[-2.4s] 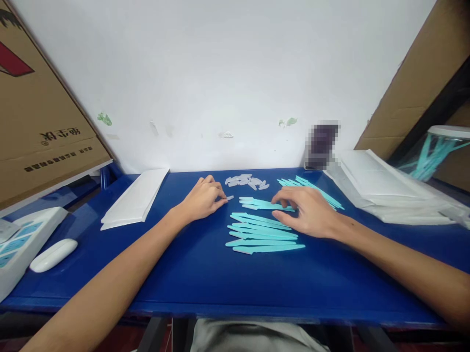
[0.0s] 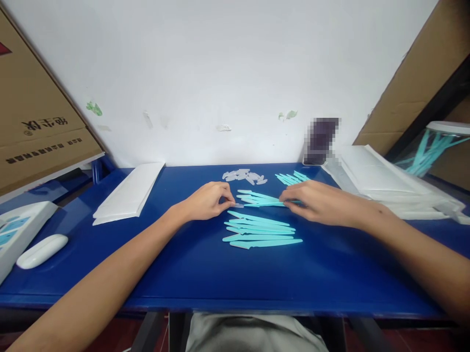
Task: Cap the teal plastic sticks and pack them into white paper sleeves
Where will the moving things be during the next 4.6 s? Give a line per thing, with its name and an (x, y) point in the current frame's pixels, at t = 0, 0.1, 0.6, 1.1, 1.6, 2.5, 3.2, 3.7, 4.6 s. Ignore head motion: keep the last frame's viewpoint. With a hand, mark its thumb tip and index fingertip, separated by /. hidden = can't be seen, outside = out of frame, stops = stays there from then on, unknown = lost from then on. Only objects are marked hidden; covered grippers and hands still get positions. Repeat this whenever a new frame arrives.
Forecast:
teal plastic stick: (258, 219) (258, 219) (258, 219) (258, 219) (258, 219) (261, 216) (268, 208) stops
clear plastic cap: hidden hidden hidden hidden hidden (225, 209) (238, 211) (239, 210) (243, 208)
left hand: (235, 204)/(236, 209) (235, 205)/(237, 209) (236, 205)/(236, 210) (239, 198)/(240, 198) (225, 187)/(227, 176) (218, 212)/(219, 217) (232, 213)/(233, 215) (233, 211)/(232, 216) (227, 192)/(233, 186)
right hand: (289, 205)/(286, 211) (289, 206)/(287, 211) (287, 206)/(285, 212) (279, 207)/(282, 212) (272, 205)/(268, 198) (282, 217)/(282, 219) (292, 213)/(292, 215) (291, 211)/(288, 213) (277, 206)/(277, 199)

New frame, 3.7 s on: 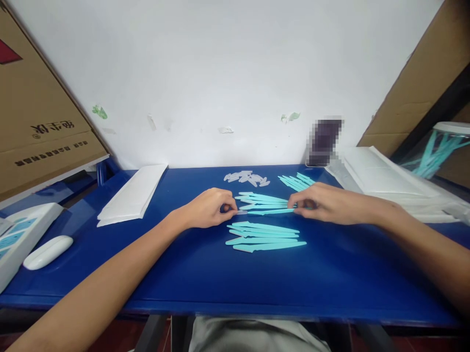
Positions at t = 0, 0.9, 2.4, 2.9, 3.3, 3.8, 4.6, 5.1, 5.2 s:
teal plastic stick: hidden hidden (266, 227) (266, 227) (266, 227) (266, 227) (263, 227) (266, 218) (265, 217)
clear plastic cap: hidden hidden (240, 204) (244, 212) (246, 214) (246, 214) hidden hidden hidden
left hand: (236, 213)/(236, 218) (230, 194)/(236, 188) (240, 204)/(239, 205) (240, 214)/(241, 216) (243, 214)/(244, 217) (233, 192)/(235, 188) (229, 190)/(231, 180) (220, 208)/(223, 205) (222, 214)/(224, 212)
right hand: (296, 213)/(292, 216) (281, 208)/(280, 200) (292, 220)/(297, 225) (294, 219)/(299, 223) (285, 216)/(292, 223) (278, 215)/(277, 212) (281, 229)/(288, 235) (286, 220)/(290, 221) (285, 218)/(291, 218)

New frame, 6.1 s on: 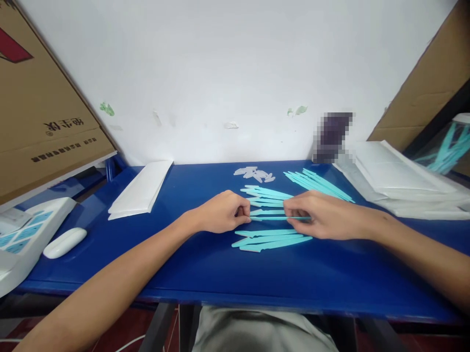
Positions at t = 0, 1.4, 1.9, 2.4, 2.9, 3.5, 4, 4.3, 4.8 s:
teal plastic stick: (268, 233) (275, 221) (274, 219) (276, 213) (266, 223) hidden hidden hidden hidden
teal plastic stick: (267, 240) (267, 240) (267, 240) (267, 240) (265, 238) (264, 225) (278, 224) stops
clear plastic cap: hidden (233, 217) (247, 223) (255, 216) (251, 225) hidden hidden hidden hidden
clear plastic cap: hidden hidden hidden hidden hidden (229, 192) (238, 228) (244, 229) (247, 228)
left hand: (252, 221)/(243, 224) (230, 220)/(225, 219) (244, 226)/(238, 230) (257, 222)/(248, 227) (239, 188)/(245, 181) (229, 196)/(230, 196) (230, 230)/(228, 235) (240, 232)/(237, 237) (242, 230)/(240, 235)
right hand: (293, 223)/(300, 226) (299, 221)/(300, 221) (300, 217)/(307, 221) (291, 215)/(290, 219) (289, 234)/(287, 239) (294, 230)/(298, 237) (311, 225)/(313, 229) (311, 225)/(309, 229) (309, 224)/(308, 229)

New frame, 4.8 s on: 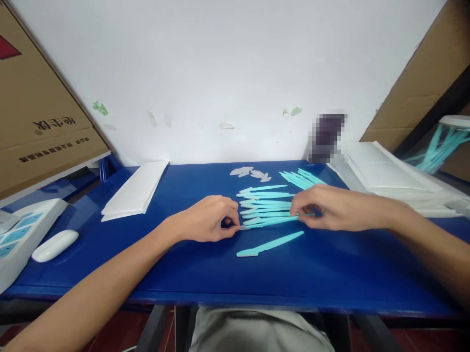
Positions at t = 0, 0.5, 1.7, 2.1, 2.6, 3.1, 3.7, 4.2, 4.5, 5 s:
white paper sleeve: (137, 188) (137, 188) (137, 188) (137, 188) (137, 188) (137, 188) (137, 188) (137, 188) (141, 188) (143, 166)
bundle of capped teal sticks: hidden hidden hidden hidden hidden hidden (270, 208) (266, 207) (260, 206) (252, 222)
teal plastic stick: (271, 244) (271, 244) hidden (275, 236) (278, 234) (275, 234) hidden hidden hidden hidden
left hand: (238, 230)/(237, 235) (234, 183)/(237, 181) (244, 246)/(235, 246) (243, 240)/(235, 242) (242, 241)/(233, 243) (247, 243)/(236, 246) (256, 229)/(247, 219) (197, 173)/(189, 178) (163, 175)/(143, 170) (164, 167)/(148, 143)
right hand: (304, 223)/(303, 228) (288, 222)/(288, 222) unknown

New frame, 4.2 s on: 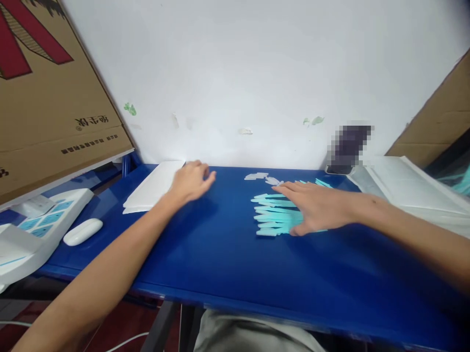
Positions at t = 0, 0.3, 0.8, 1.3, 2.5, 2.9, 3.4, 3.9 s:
white paper sleeve: (154, 186) (159, 185) (165, 165) (238, 188) (237, 188) (224, 202) (233, 221) (233, 221)
bundle of capped teal sticks: (281, 215) (276, 214) (266, 229) (319, 185) (315, 192) (315, 192) (310, 195) (326, 201)
left hand: (214, 175)/(205, 179) (180, 174)/(162, 168) (183, 167)/(170, 143) (241, 195)/(242, 166) (241, 193)/(240, 168) (243, 201)/(240, 174) (363, 148)/(338, 168) (443, 138)/(396, 152)
right hand: (291, 235)/(274, 191) (285, 231)/(274, 209) (283, 225)/(275, 222) (287, 185)/(299, 200) (287, 183)/(301, 198) (285, 182)/(303, 200) (278, 202)/(304, 212) (284, 195)/(306, 215)

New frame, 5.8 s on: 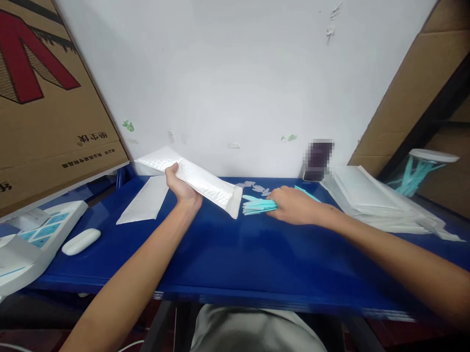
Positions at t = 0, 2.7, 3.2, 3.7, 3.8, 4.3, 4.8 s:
white paper sleeve: (192, 179) (373, 183) stops
pile of uncapped teal sticks: (307, 194) (307, 194) (307, 194) (307, 194) (307, 194) (309, 195) (291, 197)
left hand: (177, 162)/(185, 167) (217, 189)/(216, 195) (220, 194)/(220, 193) (231, 196)/(232, 196) (246, 199)/(248, 194) (269, 192)/(263, 185) (253, 194)/(255, 190)
right hand: (268, 210)/(277, 214) (338, 153)/(355, 160) (302, 179)/(310, 183) (296, 200)/(300, 198) (294, 203)/(298, 202) (305, 188)/(314, 192) (286, 198)/(285, 196)

